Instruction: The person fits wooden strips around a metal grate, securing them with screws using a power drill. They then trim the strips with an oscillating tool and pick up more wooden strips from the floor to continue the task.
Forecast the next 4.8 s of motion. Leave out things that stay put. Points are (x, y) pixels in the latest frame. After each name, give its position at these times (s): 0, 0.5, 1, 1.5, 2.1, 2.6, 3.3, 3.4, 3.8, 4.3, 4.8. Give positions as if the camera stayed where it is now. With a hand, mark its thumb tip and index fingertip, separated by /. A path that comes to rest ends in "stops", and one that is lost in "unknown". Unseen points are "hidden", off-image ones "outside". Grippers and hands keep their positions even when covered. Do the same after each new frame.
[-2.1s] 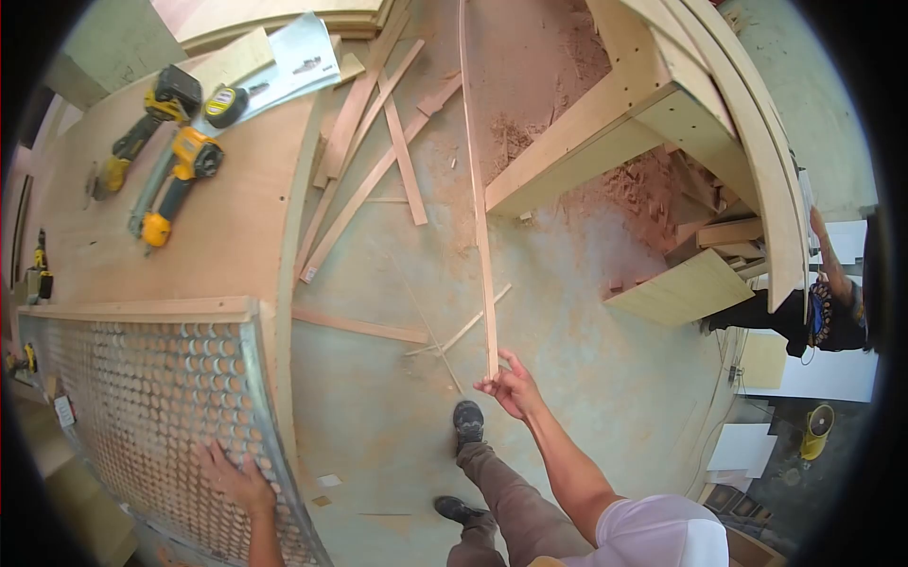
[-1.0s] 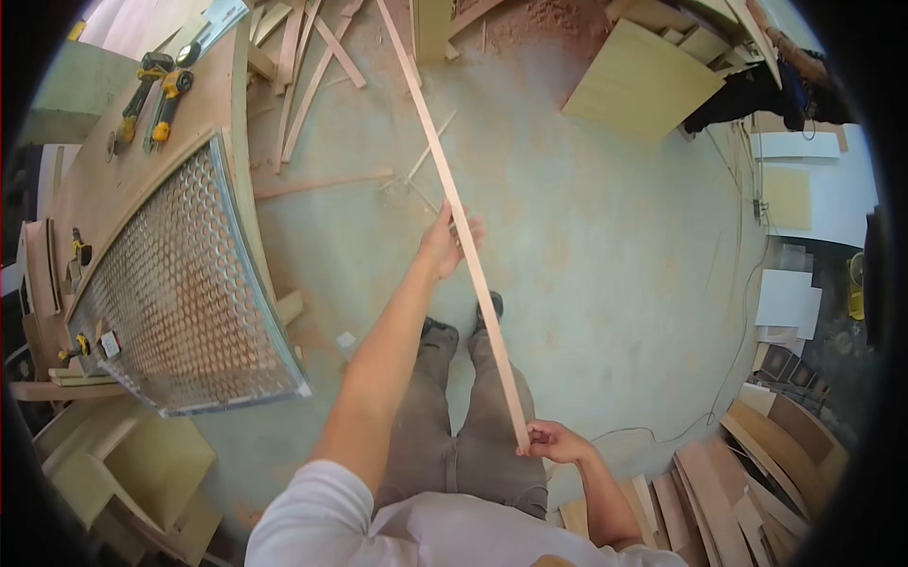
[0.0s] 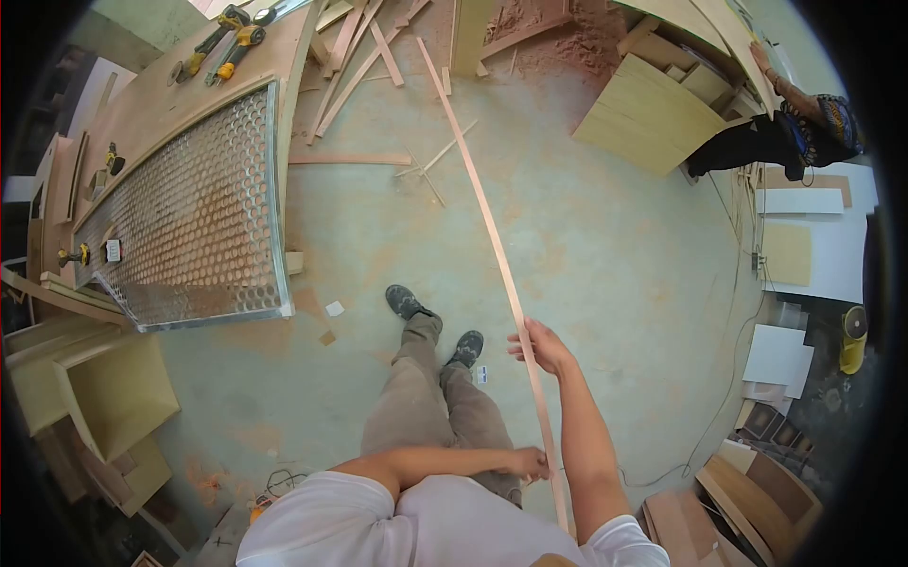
long thin wooden strip: (516, 312) (530, 279) (499, 217) (304, 110) (212, 107) (221, 103) (242, 107) (254, 106) stops
left hand: (550, 473)/(545, 477) (492, 232)/(491, 241) (487, 192)/(492, 198) (295, 108)/(307, 114) (171, 121)/(174, 122) (190, 114)/(182, 126) (168, 158)/(166, 169) (176, 141)/(171, 159) (210, 143)/(195, 149) (206, 147)/(191, 154) (213, 151)/(197, 161)
right hand: (526, 320)/(516, 329) (557, 361)/(550, 368) (550, 410)/(556, 423) (499, 238)/(511, 244) (282, 81)/(278, 73) (257, 77)/(254, 71) (318, 72)/(325, 69) (287, 88)/(294, 83) (374, 138)/(384, 141) (315, 18)/(305, 33) (388, 81)/(405, 78)

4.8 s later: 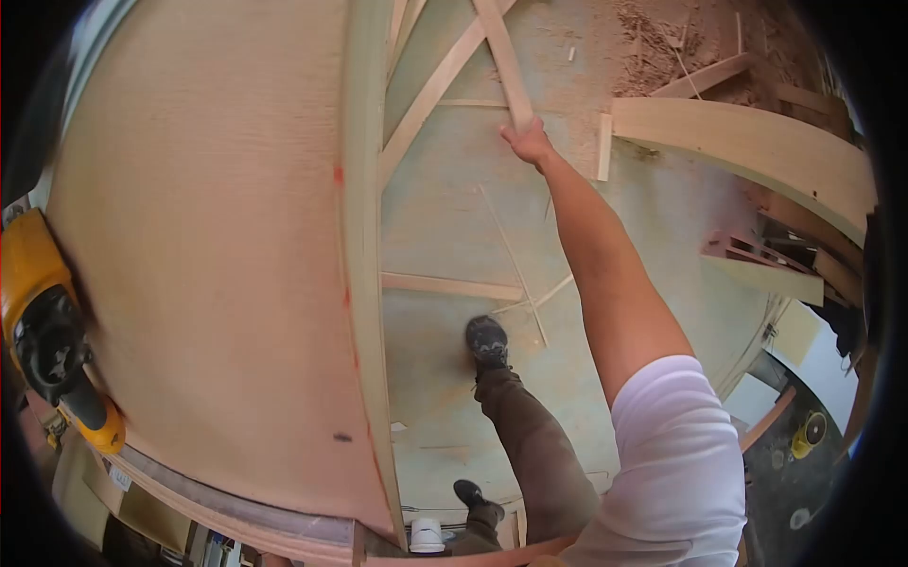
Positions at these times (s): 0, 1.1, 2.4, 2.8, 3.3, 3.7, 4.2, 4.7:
wider flat wooden strip: (433, 285) (535, 373) (572, 551) (598, 537) (635, 531) (624, 556) outside outside
left hand: (232, 503)/(201, 491) (226, 503)/(193, 492) (573, 547)/(578, 540) (587, 524)/(568, 507) (644, 533)/(644, 524) (637, 559)/(639, 549) outside outside
right hand: (505, 126)/(533, 117) (530, 371)/(538, 355) (603, 549)/(601, 550) (645, 556)/(655, 549) (666, 535)/(672, 531) (659, 537)/(667, 531) outside/(617, 566) outside

